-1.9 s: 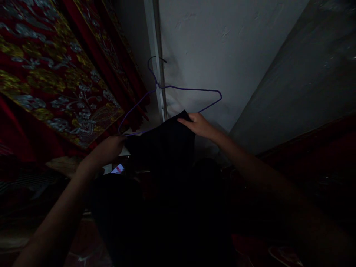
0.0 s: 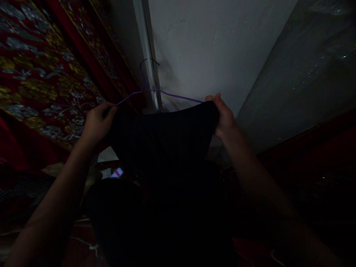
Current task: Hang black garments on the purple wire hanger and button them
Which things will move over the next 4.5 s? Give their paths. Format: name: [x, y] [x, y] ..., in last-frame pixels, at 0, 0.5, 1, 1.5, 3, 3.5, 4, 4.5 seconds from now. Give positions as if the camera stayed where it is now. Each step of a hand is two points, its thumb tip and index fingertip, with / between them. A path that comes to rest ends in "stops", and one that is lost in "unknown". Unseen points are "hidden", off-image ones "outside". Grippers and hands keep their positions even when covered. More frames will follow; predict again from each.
purple wire hanger: [153, 110] [157, 111] [154, 112] [146, 96] [171, 106] [154, 108] [156, 114] [156, 117]
black short-sleeved garment: [161, 156] [168, 157] [164, 157] [159, 142] [177, 161] [169, 158] [168, 160] [168, 162]
left hand: [116, 109]/[119, 110] [123, 110]/[127, 111] [117, 111]/[118, 108] [112, 91]/[114, 90] [145, 99]/[149, 94] [129, 101]/[135, 100] [132, 110]/[137, 111] [133, 111]/[138, 112]

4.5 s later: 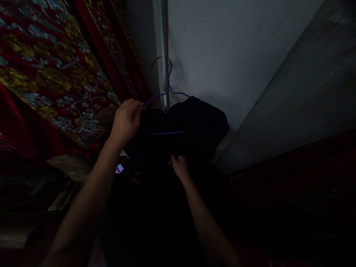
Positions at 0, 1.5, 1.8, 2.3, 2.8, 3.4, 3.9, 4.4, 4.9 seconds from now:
purple wire hanger: [168, 113] [172, 105] stops
black short-sleeved garment: [172, 159] [171, 158] [172, 160] [171, 156] [165, 154] [166, 157] [166, 157] [165, 155] [169, 187]
left hand: [142, 105]/[147, 107] [170, 149]/[167, 139] [166, 112]/[171, 111] [150, 99]/[154, 104] [159, 114]/[161, 114] [162, 115]/[164, 118] [164, 109]/[163, 114] [126, 138]/[138, 141] [166, 150]/[170, 153]
right hand: [169, 154]/[170, 162] [167, 108]/[168, 118] [170, 107]/[173, 118] [168, 125]/[171, 131] [162, 109]/[165, 120] [165, 115]/[169, 120] [167, 127]/[168, 133] [165, 160]/[166, 164] [165, 166]/[162, 157]

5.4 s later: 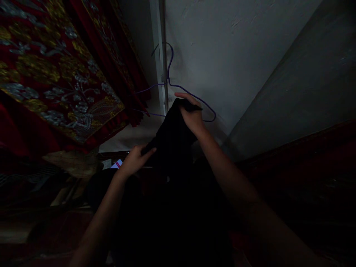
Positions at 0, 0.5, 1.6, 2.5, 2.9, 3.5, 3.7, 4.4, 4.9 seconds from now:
purple wire hanger: [169, 99] [169, 99] [181, 101] [171, 102] [167, 101] [157, 124] [149, 140] [147, 149] [147, 136]
black short-sleeved garment: [171, 156] [166, 167] [174, 164] [178, 152] [171, 153] [188, 173] [158, 178] [159, 183] [154, 170]
left hand: [157, 150]/[157, 151] [134, 148]/[131, 153] [142, 110]/[147, 103] [133, 94]/[131, 92] [129, 92]/[126, 96] [164, 106]/[165, 107] [166, 119]/[168, 125] [177, 152]/[182, 125] [149, 112]/[150, 100]
right hand: [176, 107]/[172, 105] [187, 123]/[190, 129] [197, 119]/[196, 120] unknown

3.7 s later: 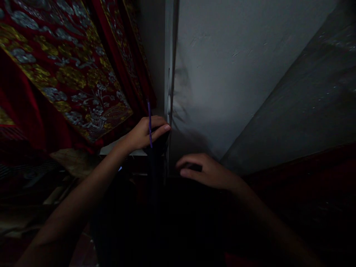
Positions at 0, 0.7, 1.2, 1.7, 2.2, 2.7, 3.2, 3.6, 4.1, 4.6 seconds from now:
purple wire hanger: [155, 145] [153, 152] [152, 142] [165, 110] [169, 113] stops
black short-sleeved garment: [159, 182] [160, 185] [154, 175] [161, 156] [166, 158] [167, 161] [162, 158] [162, 159] [166, 159] [169, 161]
left hand: [171, 128]/[171, 134] [179, 158]/[185, 134] [156, 121]/[158, 110] [106, 102]/[126, 115] [131, 132]/[133, 129] [156, 161]/[148, 152] [155, 163]/[149, 155] [149, 161]/[135, 157] [166, 173]/[166, 174] [169, 173]/[171, 175]

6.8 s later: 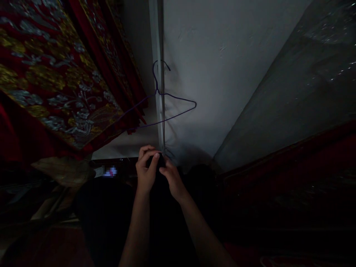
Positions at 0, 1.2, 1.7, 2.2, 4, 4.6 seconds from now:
purple wire hanger: [159, 108] [159, 108] [159, 108] [176, 112] [158, 114] [156, 112]
black short-sleeved garment: [160, 185] [162, 177] [166, 173] [169, 172] [165, 161] [163, 159]
left hand: [158, 153]/[161, 154] [124, 154]/[118, 157] unknown
right hand: [158, 167]/[152, 158] [186, 136]/[184, 138] [192, 130]/[193, 132] [191, 125]/[194, 130] [221, 117]/[199, 117] [203, 110]/[204, 107]

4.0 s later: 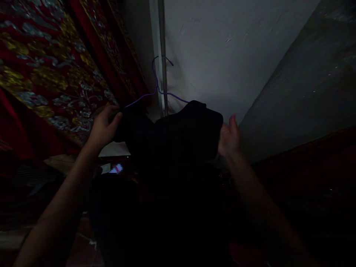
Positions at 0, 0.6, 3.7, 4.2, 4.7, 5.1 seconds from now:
purple wire hanger: [160, 112] [157, 110] [117, 161] [150, 184] [178, 108] [162, 105]
black short-sleeved garment: [167, 159] [166, 158] [139, 197] [178, 201] [171, 160] [157, 155]
left hand: [121, 113]/[122, 113] [117, 113]/[120, 111] [127, 133]/[134, 136] unknown
right hand: [225, 114]/[203, 115] [206, 108]/[208, 104] [104, 138]/[105, 148] [161, 156]/[159, 155] [196, 91]/[194, 97] [176, 88]/[179, 96]

